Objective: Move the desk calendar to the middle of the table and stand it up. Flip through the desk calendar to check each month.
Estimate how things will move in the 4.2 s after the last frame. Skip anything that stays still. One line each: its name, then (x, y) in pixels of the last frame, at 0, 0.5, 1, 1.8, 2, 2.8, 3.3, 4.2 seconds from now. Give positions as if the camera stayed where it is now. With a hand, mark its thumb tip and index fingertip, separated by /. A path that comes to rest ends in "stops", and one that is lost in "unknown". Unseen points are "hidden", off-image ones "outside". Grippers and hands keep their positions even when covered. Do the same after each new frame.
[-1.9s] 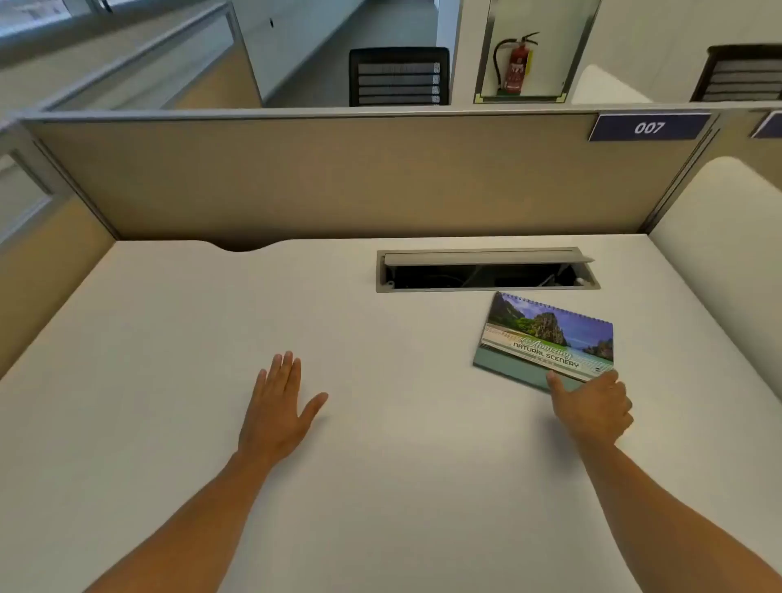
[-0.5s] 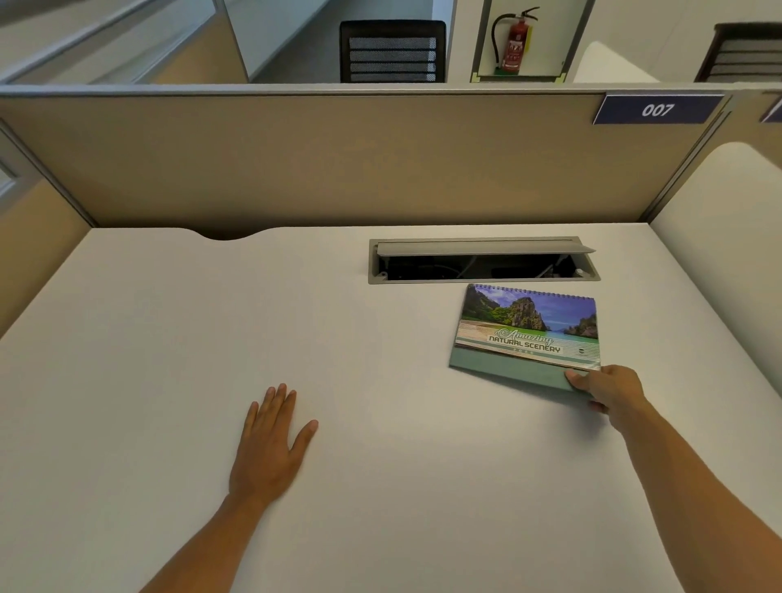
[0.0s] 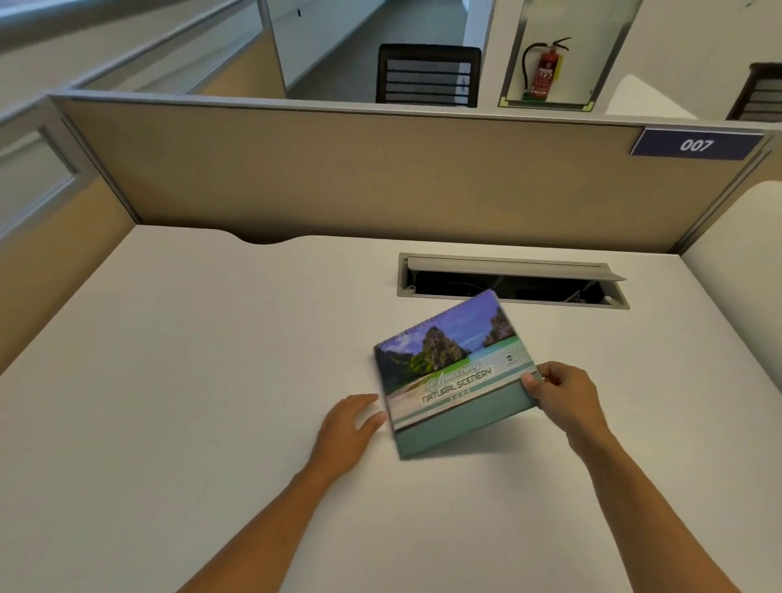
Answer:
spiral-bound scenery desk calendar: (456, 374) (389, 390) (344, 334) (328, 286) (331, 290) (337, 287) (338, 278) (331, 271)
left hand: (381, 417)/(374, 400) (341, 408)/(339, 406) (301, 350)/(273, 334) (290, 327)/(262, 291) (293, 340)/(288, 303) (297, 333)/(285, 322) (299, 328)/(287, 316) (291, 325)/(286, 314)
right hand: (525, 375)/(524, 382) (465, 365)/(463, 372) (427, 340)/(424, 342) (385, 302)/(382, 300) (386, 301)/(384, 295) (381, 311)/(395, 298) (397, 302)/(401, 301) (387, 192)/(372, 189)

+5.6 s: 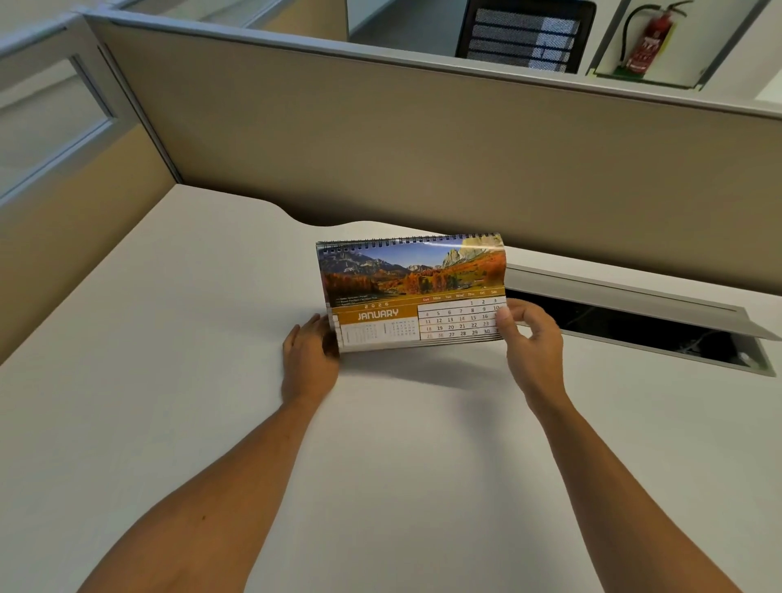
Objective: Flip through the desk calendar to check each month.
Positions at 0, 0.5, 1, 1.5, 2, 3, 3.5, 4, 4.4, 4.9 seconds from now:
right hand: (499, 308)/(491, 320) (551, 194)/(492, 192) (474, 278)/(494, 259) (473, 309)/(489, 305) (493, 309)/(484, 313) (529, 168)/(471, 191) (472, 288)/(484, 276) (492, 293)/(497, 291) (515, 274)/(503, 296) (591, 186)/(504, 194)

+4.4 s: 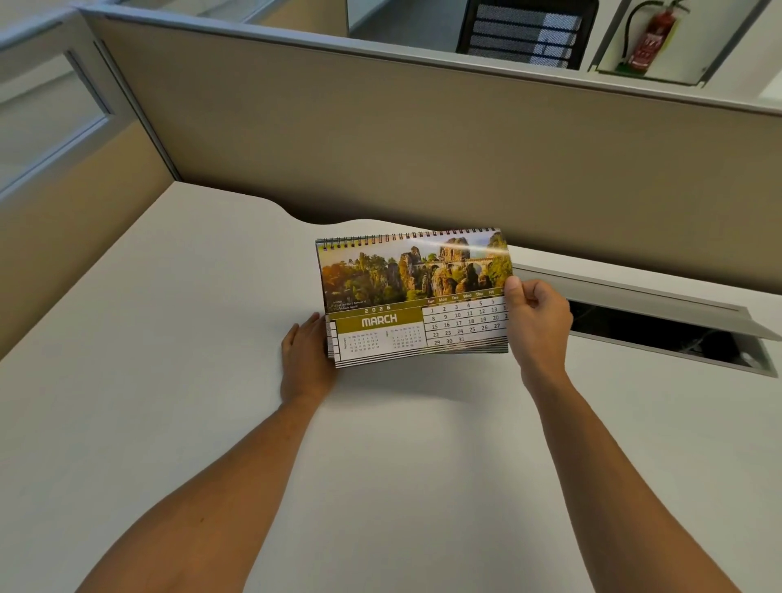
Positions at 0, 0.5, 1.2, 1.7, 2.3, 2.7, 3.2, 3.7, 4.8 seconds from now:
right hand: (516, 274)/(504, 296) (594, 185)/(506, 193) (463, 290)/(479, 274) (454, 295)/(482, 281) (485, 301)/(497, 297) (507, 283)/(504, 299) (518, 193)/(469, 187) (468, 280)/(497, 259) (510, 268)/(512, 266)

